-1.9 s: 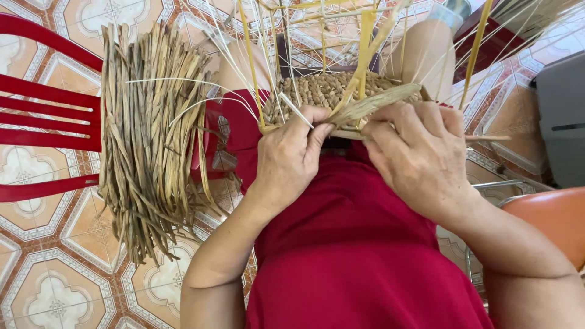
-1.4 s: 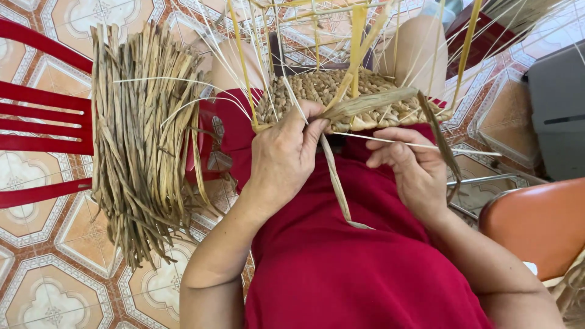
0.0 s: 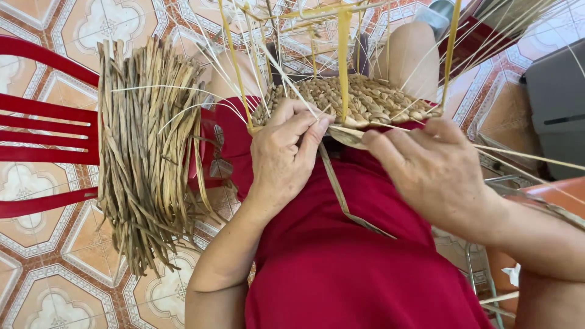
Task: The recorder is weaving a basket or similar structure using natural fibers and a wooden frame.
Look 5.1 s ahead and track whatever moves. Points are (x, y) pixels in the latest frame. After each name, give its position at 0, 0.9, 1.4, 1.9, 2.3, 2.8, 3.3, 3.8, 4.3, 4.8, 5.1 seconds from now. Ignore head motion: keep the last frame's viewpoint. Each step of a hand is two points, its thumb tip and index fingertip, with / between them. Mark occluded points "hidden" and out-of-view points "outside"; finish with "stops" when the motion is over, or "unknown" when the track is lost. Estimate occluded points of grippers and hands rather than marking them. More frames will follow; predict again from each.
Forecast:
left hand: (327, 122)/(328, 118) (326, 124)/(326, 114) (340, 126)/(330, 125) (342, 110)/(333, 113) (316, 125)/(302, 109) (336, 128)/(341, 111) (333, 139)/(357, 117) (362, 132)/(362, 121) (356, 128)/(358, 110) (363, 120)/(366, 105) (367, 122)/(371, 112)
right hand: (387, 157)/(370, 139) (376, 146)/(370, 138) (365, 110)/(359, 67) (360, 88)/(356, 38) (357, 96)/(356, 81) (383, 128)/(391, 127) (389, 179)/(397, 136) (437, 132)/(419, 108) (395, 139)/(388, 115) (437, 123)/(411, 122) (437, 117)/(404, 101)

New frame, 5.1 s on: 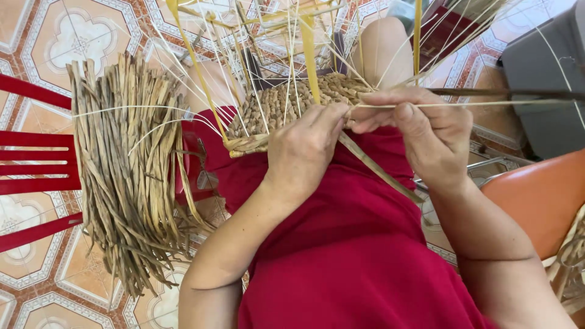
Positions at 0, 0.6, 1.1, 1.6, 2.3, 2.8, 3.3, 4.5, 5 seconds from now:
left hand: (340, 120)/(342, 111) (350, 119)/(352, 111) (365, 136)/(365, 118) (355, 129)/(351, 119) (353, 126)/(351, 115) (355, 117)/(350, 108) (373, 122)/(365, 112) (170, 169)/(161, 166) (154, 161)/(150, 160)
right hand: (402, 110)/(370, 97) (377, 130)/(384, 122) (396, 139)/(389, 127) (376, 122)/(371, 106) (391, 120)/(380, 96) (397, 141)/(395, 136) (383, 121)/(392, 107) unknown

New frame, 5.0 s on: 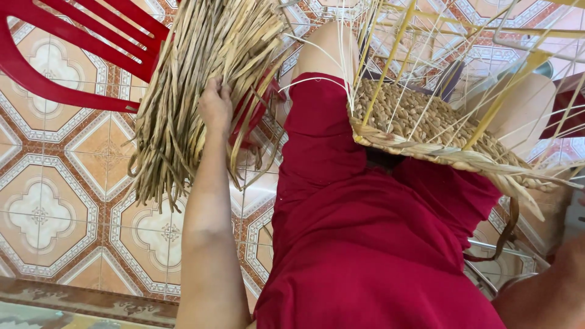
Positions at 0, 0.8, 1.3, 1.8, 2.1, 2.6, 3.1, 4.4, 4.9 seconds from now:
woven basket with yellow frame: hidden (454, 100) (454, 100) (456, 90) (443, 83) (441, 83) (444, 84) (441, 80) (447, 80)
long tan dried fiber strand: (222, 78) (366, 124) (566, 230) (459, 221) (402, 216) (393, 221) (510, 184) (537, 238) (535, 239)
left hand: (225, 85)/(221, 83) (321, 134)/(328, 142) (429, 190)/(447, 175) (516, 168)/(541, 154) (491, 169)/(505, 164) (485, 173)/(496, 173) (501, 157)/(511, 145) (523, 161)/(518, 160) (517, 172)/(546, 154)

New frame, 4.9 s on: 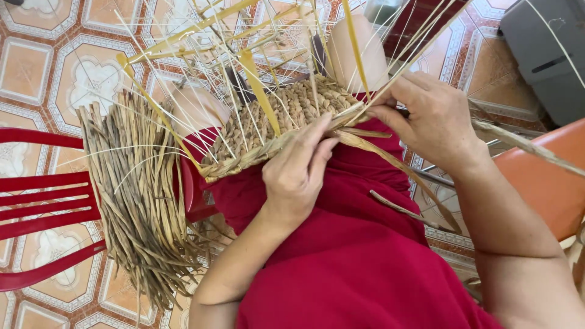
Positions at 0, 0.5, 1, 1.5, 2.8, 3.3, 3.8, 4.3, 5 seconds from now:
long tan dried fiber strand: (402, 167) (387, 150) (480, 89) (464, 87) (472, 82) (471, 50) (499, 171) (485, 170) (430, 150)
left hand: (330, 134)/(325, 114) (342, 115)/(339, 108) (354, 122)/(348, 116) (356, 128)/(355, 122) (349, 113)/(346, 109) (349, 112)/(346, 108) (356, 116)/(358, 112) (349, 109)/(357, 100) (375, 127)/(358, 116)
right hand: (370, 112)/(385, 102) (370, 155)/(374, 135) (396, 120)/(391, 111) (383, 107)/(373, 93) (371, 119)/(371, 107) (373, 139)/(372, 135) (359, 112)/(366, 94) (382, 137)/(391, 125) (368, 95)/(365, 89)

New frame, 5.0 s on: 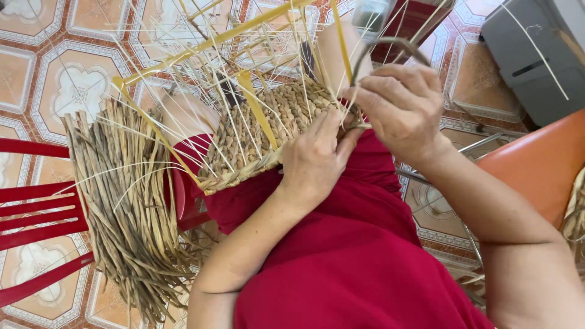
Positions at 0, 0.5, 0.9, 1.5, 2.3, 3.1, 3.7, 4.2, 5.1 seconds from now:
woven basket with yellow frame: (256, 102) (254, 107) (260, 109) (267, 127) (276, 127) (253, 124) (223, 126) (254, 130) (253, 115)
long tan dried fiber strand: (416, 151) (385, 140) (389, 144) hidden hidden hidden hidden hidden (398, 180)
wide golden dried fiber strand: hidden hidden hidden hidden hidden hidden (150, 174) (315, 200) (540, 266)
left hand: (363, 131)/(346, 120) (351, 117)/(342, 118) (338, 134)/(331, 117) (213, 202)/(203, 187) (250, 221)/(245, 214) (257, 208)/(246, 200) (174, 207)/(180, 199) (214, 250)/(232, 244) (356, 137)/(349, 126)
right hand: (354, 100)/(352, 94) (356, 86)/(346, 68) (419, 84)/(410, 80) (451, 87)/(441, 90) (432, 92)/(434, 106) (411, 95)/(404, 103) (401, 107)/(395, 111) unknown

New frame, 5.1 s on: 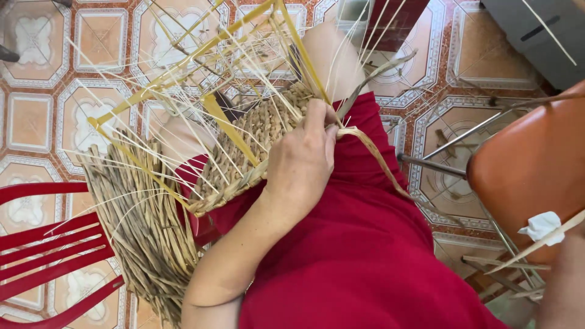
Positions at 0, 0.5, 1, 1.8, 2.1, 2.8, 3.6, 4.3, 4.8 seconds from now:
woven basket with yellow frame: (233, 119) (225, 116) (229, 117) (228, 116) (225, 120) (244, 122) (219, 87) (257, 100) (252, 99)
long tan dried fiber strand: (384, 166) (379, 154) (382, 155) (379, 155) (375, 155) (318, 138) (200, 103) (319, 201) (303, 195)
wide golden dried fiber strand: (544, 239) (349, 109) (343, 115) (337, 119) (378, 90) (317, 79) (172, 54) (317, 133) (310, 154)
left hand: (336, 127)/(326, 117) (328, 111)/(320, 103) (324, 111)/(318, 101) (325, 107)/(316, 101) (326, 118)/(317, 115) (340, 108)/(331, 91) (10, 148)/(30, 168) (187, 184)/(185, 173) (194, 182)/(190, 177)
right hand: (520, 72)/(511, 70) (361, 110)/(351, 102) (352, 112)/(340, 110) (344, 119)/(337, 116) (367, 124)/(365, 120) (368, 97)/(365, 90) outside (366, 61)/(363, 36) (330, 112)/(321, 83)

